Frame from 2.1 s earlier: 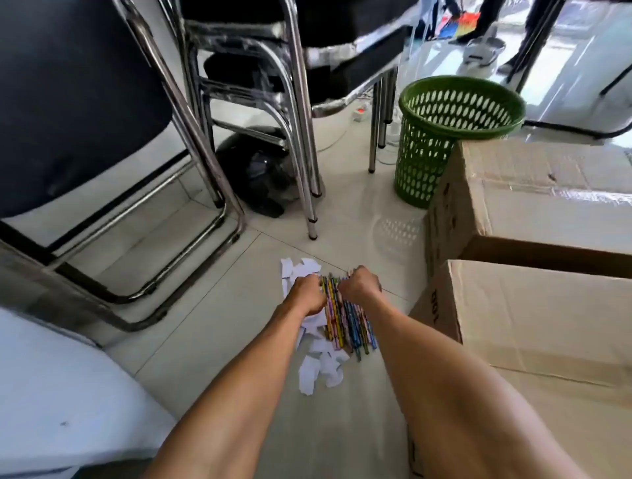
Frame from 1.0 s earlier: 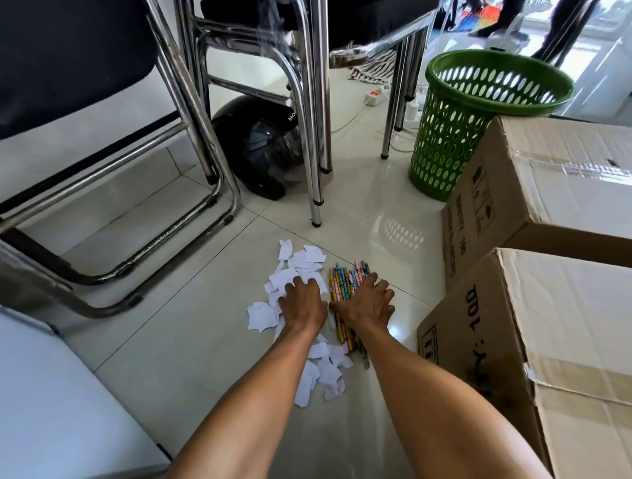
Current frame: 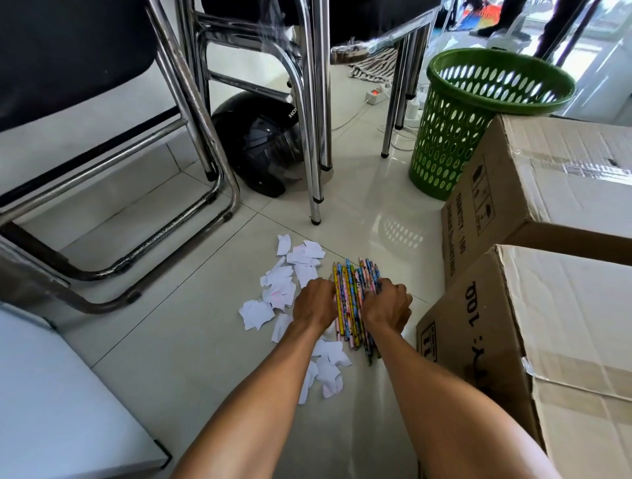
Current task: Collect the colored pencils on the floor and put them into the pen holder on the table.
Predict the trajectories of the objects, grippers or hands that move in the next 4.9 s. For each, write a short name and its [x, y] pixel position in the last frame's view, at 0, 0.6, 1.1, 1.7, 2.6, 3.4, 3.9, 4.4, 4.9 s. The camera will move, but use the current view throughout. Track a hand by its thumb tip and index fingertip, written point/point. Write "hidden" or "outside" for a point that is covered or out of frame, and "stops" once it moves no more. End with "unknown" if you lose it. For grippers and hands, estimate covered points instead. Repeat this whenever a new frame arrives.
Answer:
bunch of colored pencils: [355, 303] [356, 305] [354, 306] [352, 304] [370, 295] [388, 269] [400, 279] [388, 284] [392, 281]
left hand: [332, 294]/[331, 299] [342, 295]/[335, 291] [344, 292]/[337, 288] [340, 294]/[337, 290] [334, 281]/[336, 298] stops
right hand: [371, 288]/[385, 283] [359, 290]/[378, 293] [350, 292]/[372, 290] [348, 291]/[367, 288] [371, 261]/[379, 274] [373, 252]/[386, 260] [393, 259]/[403, 266] [384, 273]/[388, 283] [388, 266]/[394, 273]

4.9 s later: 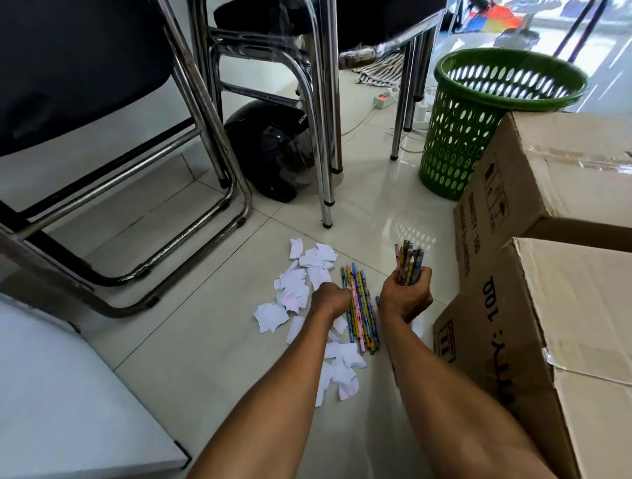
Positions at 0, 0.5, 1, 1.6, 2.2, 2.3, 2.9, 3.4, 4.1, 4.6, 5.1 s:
bunch of colored pencils: [406, 281] [395, 287] [386, 303] [386, 291] [370, 300] [370, 298] [373, 295] [383, 297] [371, 248] [371, 252] [357, 248]
left hand: [349, 286]/[344, 299] [346, 290]/[342, 300] [343, 292]/[340, 300] [343, 293]/[341, 303] [341, 291]/[350, 295] [343, 290]/[345, 294] [342, 298]/[341, 300] [342, 290]/[341, 296] [338, 273]/[356, 265] [342, 275]/[361, 275] [332, 268]/[352, 265]
right hand: [401, 267]/[407, 274] [374, 298]/[393, 293] [369, 319]/[391, 311] [371, 297]/[384, 296] [350, 293]/[371, 287] [353, 293]/[371, 287] [365, 297]/[377, 288] [373, 296]/[375, 287] [347, 251]/[355, 251] [347, 248]/[360, 247] [333, 235]/[342, 237]

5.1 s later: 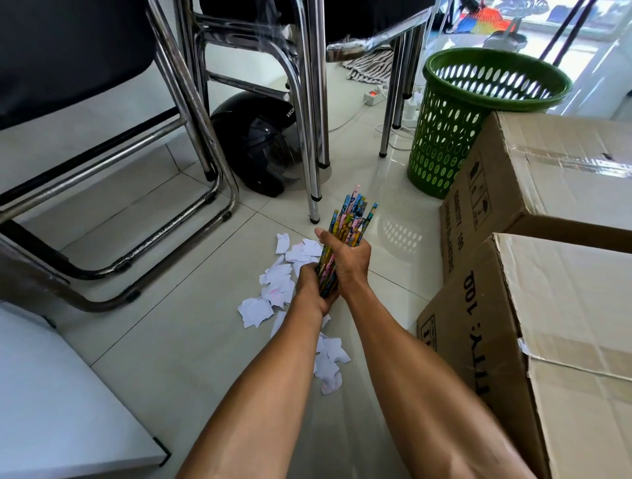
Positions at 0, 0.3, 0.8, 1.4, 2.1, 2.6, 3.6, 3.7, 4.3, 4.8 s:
bunch of colored pencils: [343, 244] [339, 243] [330, 249] [369, 188] hidden hidden hidden hidden hidden hidden
left hand: [317, 264]/[337, 261] [313, 261]/[334, 255] [314, 256]/[330, 254] [318, 203]/[315, 214] unknown
right hand: [318, 230]/[328, 233] [314, 231]/[322, 234] [305, 251]/[316, 250] [345, 177]/[359, 189] unknown

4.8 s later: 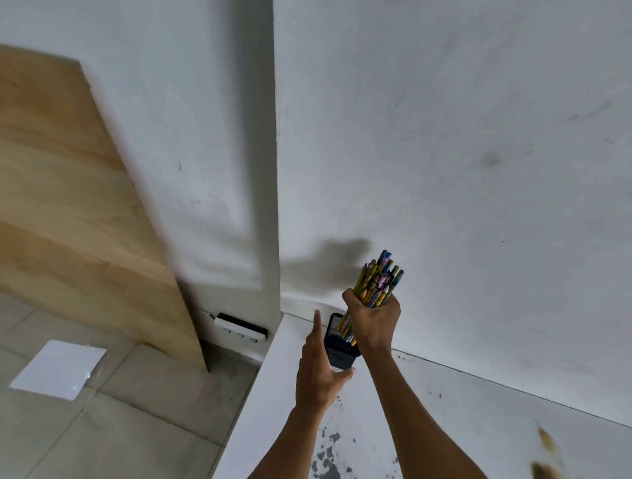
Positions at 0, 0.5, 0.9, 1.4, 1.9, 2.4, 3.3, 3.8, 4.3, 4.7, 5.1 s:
bunch of colored pencils: [369, 296] [360, 308] [353, 312] [350, 317] [346, 317] [344, 315] [341, 318] [346, 324] stops
left hand: [361, 368]/[317, 311] [363, 357]/[330, 328] [362, 358]/[330, 330] [361, 359]/[331, 331] [359, 355]/[335, 331] [335, 337]/[337, 331] unknown
right hand: [348, 296]/[358, 306] [341, 305]/[347, 312] [336, 309]/[343, 315] [332, 311]/[345, 302] [328, 307]/[346, 298] [329, 305]/[353, 295] [318, 314]/[352, 297] [319, 323]/[352, 305] [327, 334]/[361, 312] [409, 365]/[440, 335] outside

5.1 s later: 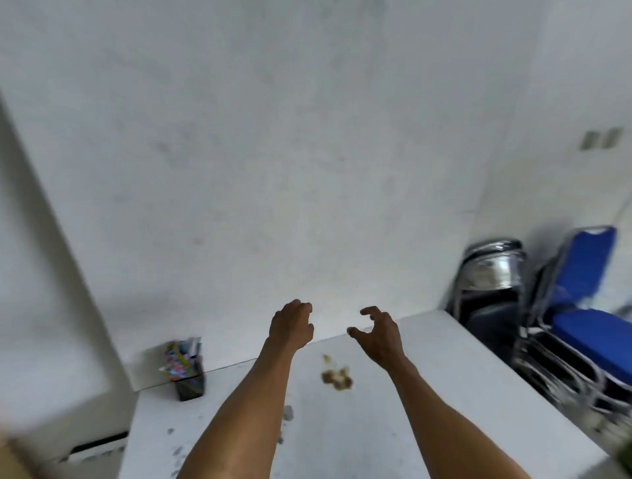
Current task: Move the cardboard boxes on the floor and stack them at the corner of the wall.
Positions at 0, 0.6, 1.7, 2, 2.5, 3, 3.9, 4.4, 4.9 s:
left hand: [308, 323]/[308, 310] outside outside outside outside outside outside outside outside
right hand: [349, 331]/[361, 316] outside outside outside outside outside outside outside [566, 467]/[577, 453]

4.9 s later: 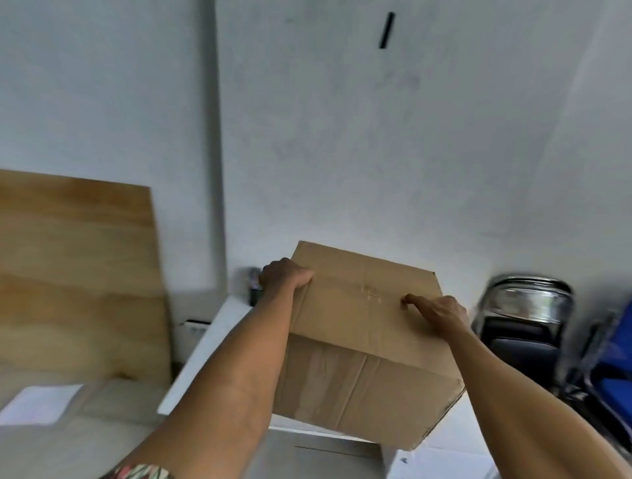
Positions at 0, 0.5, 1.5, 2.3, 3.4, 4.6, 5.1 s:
taped brown cardboard box: [363, 341] [172, 312] [96, 290] [132, 364] [131, 381] [159, 317] hidden
left hand: [305, 277]/[288, 275] [125, 265]/[104, 275] [75, 270]/[57, 278] [121, 352]/[112, 354] [124, 371]/[119, 359] [281, 333]/[290, 328] [494, 398]/[502, 396]
right hand: [398, 296]/[421, 312] [215, 266]/[240, 274] [132, 274]/[158, 278] [160, 355]/[183, 356] [161, 369]/[182, 367] [307, 357]/[323, 363] [549, 465]/outside

